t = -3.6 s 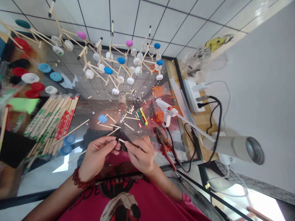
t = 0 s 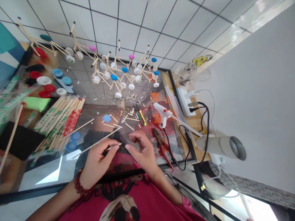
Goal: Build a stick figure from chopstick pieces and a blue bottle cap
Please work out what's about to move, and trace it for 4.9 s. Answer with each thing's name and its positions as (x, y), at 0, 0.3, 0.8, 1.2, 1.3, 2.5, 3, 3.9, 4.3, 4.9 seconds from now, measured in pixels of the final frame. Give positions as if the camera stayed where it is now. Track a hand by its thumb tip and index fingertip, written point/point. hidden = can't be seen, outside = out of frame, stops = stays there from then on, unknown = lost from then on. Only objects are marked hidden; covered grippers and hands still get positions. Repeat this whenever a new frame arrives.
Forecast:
short wooden chopstick piece: (115, 145) (116, 148) (115, 146) (113, 143) (114, 143) (109, 135) (103, 135) (106, 136) stops
yellow and green utility knife: (141, 117) (141, 117) (141, 117) (141, 117) (141, 117) (141, 117) (143, 124) (129, 143) stops
left hand: (121, 144)/(120, 146) (119, 146)/(122, 149) (123, 146)/(120, 145) (123, 145)/(118, 145) (123, 145)/(118, 146) (119, 136)/(113, 138) (112, 133)/(108, 137) (113, 134)/(110, 138) stops
right hand: (123, 144)/(126, 137) (121, 147)/(122, 144) (120, 148)/(124, 147) (118, 151)/(122, 147) (118, 151)/(122, 147) (142, 127)/(141, 124) (145, 133)/(143, 129) (131, 147)/(124, 142) stops

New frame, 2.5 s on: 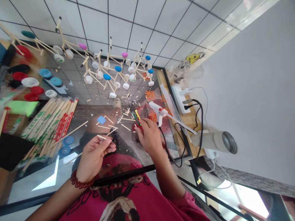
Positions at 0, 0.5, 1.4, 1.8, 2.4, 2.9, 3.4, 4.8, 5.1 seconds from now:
short wooden chopstick piece: (104, 138) (98, 139) (101, 140) (101, 139) (101, 140) (101, 140) (102, 141) (104, 153) (103, 150)
yellow and green utility knife: (137, 118) (137, 125) (123, 144) (122, 144) (122, 144) (123, 145) (124, 146) (139, 142) (139, 142)
left hand: (114, 139)/(109, 141) (107, 137)/(104, 140) (108, 138)/(106, 141) (109, 137)/(106, 141) (109, 138)/(107, 143) (109, 139)/(107, 144) (110, 140)/(108, 145) (114, 150)/(110, 153) (112, 149)/(107, 151)
right hand: (138, 128)/(137, 125) (141, 133)/(139, 130) (127, 149)/(120, 144) (127, 149)/(120, 145) (127, 149)/(120, 145) (127, 149)/(121, 147) (127, 149)/(121, 147) (112, 155)/(112, 155) (109, 158)/(110, 142)

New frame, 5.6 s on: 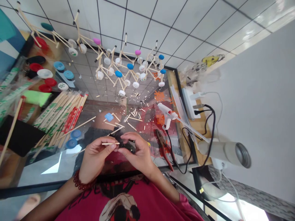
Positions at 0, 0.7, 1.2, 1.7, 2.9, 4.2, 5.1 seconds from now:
short wooden chopstick piece: (110, 144) (125, 140) (123, 140) (122, 141) (124, 141) (123, 145) (119, 143)
left hand: (118, 144)/(113, 144) (114, 135)/(112, 134) (115, 135)/(115, 133) (115, 136)/(114, 139) (123, 139)/(121, 138) (122, 137)/(119, 140) (120, 137)/(118, 138)
right hand: (117, 148)/(120, 140) (125, 140)/(121, 137) (121, 138)/(120, 137) (119, 139)/(119, 139) (121, 141)/(122, 141) (121, 143)/(121, 143) (123, 144)/(122, 144)

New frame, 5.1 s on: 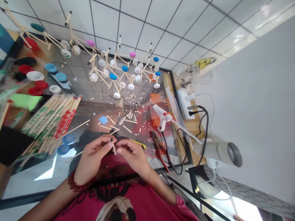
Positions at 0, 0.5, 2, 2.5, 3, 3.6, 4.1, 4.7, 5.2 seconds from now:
short wooden chopstick piece: (114, 147) (106, 140) (101, 142) (102, 143) (102, 143) (102, 142) (106, 141) (109, 143) (110, 139)
small black sleeve: (112, 140) (109, 136) hidden hidden hidden hidden hidden hidden (115, 134)
white hot glue gun: (162, 115) (162, 115) (129, 146) (128, 149) (128, 149) (136, 147) (166, 118) stops
left hand: (115, 142)/(112, 142) (112, 138)/(111, 140) (109, 137)/(104, 136) (109, 139)/(104, 136) (107, 141)/(104, 136) (108, 138)/(104, 135) (107, 139)/(106, 134) (108, 138)/(109, 133) (110, 137)/(110, 125)
right hand: (117, 148)/(117, 148) (156, 119)/(159, 119) (137, 152)/(131, 148) (137, 154)/(131, 148) (136, 153)/(128, 148) (139, 153)/(134, 147) (160, 122)/(160, 120) (160, 138)/(161, 137) (106, 147)/(106, 144)

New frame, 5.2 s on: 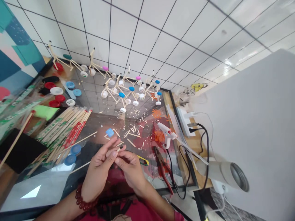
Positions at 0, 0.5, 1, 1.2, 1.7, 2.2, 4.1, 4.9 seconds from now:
short wooden chopstick piece: (116, 152) (119, 153) (117, 157) (116, 158) (116, 159) (116, 162) (119, 159) (118, 162)
small black sleeve: (121, 147) (124, 150) (119, 152) (119, 152) (119, 153) (118, 154) (119, 152) (117, 155)
left hand: (118, 149)/(117, 137) (119, 151)/(117, 138) (118, 149)/(117, 148) (119, 151)/(117, 152) (119, 152)/(116, 155) (120, 151)/(118, 152) unknown
right hand: (113, 160)/(112, 157) (110, 159)/(112, 160) (109, 163)/(113, 169) (107, 165)/(113, 172) (106, 167)/(113, 173) (108, 174)/(115, 176) (113, 166)/(119, 173) (112, 170)/(120, 175)

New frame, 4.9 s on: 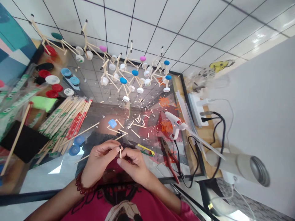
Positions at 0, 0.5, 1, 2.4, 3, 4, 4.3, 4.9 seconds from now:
short wooden chopstick piece: (121, 153) (121, 152) (86, 136) (107, 141) (111, 143) (113, 139) (114, 139) (111, 145)
small black sleeve: (120, 147) (121, 145) (82, 132) (105, 135) (109, 137) (109, 136) (111, 135) (108, 139)
left hand: (121, 147)/(120, 151) (121, 147)/(120, 148) (89, 137)/(85, 136) (107, 145)/(108, 137) (112, 145)/(110, 139) (108, 144)/(108, 134) (106, 141)/(104, 132) (115, 151)/(111, 148)
right hand: (115, 162)/(124, 166) (115, 161)/(124, 166) (122, 149)/(120, 151) (104, 145)/(106, 146) (109, 146)/(110, 149) (107, 145)/(116, 147) (106, 145)/(117, 145) (104, 149)/(111, 146)

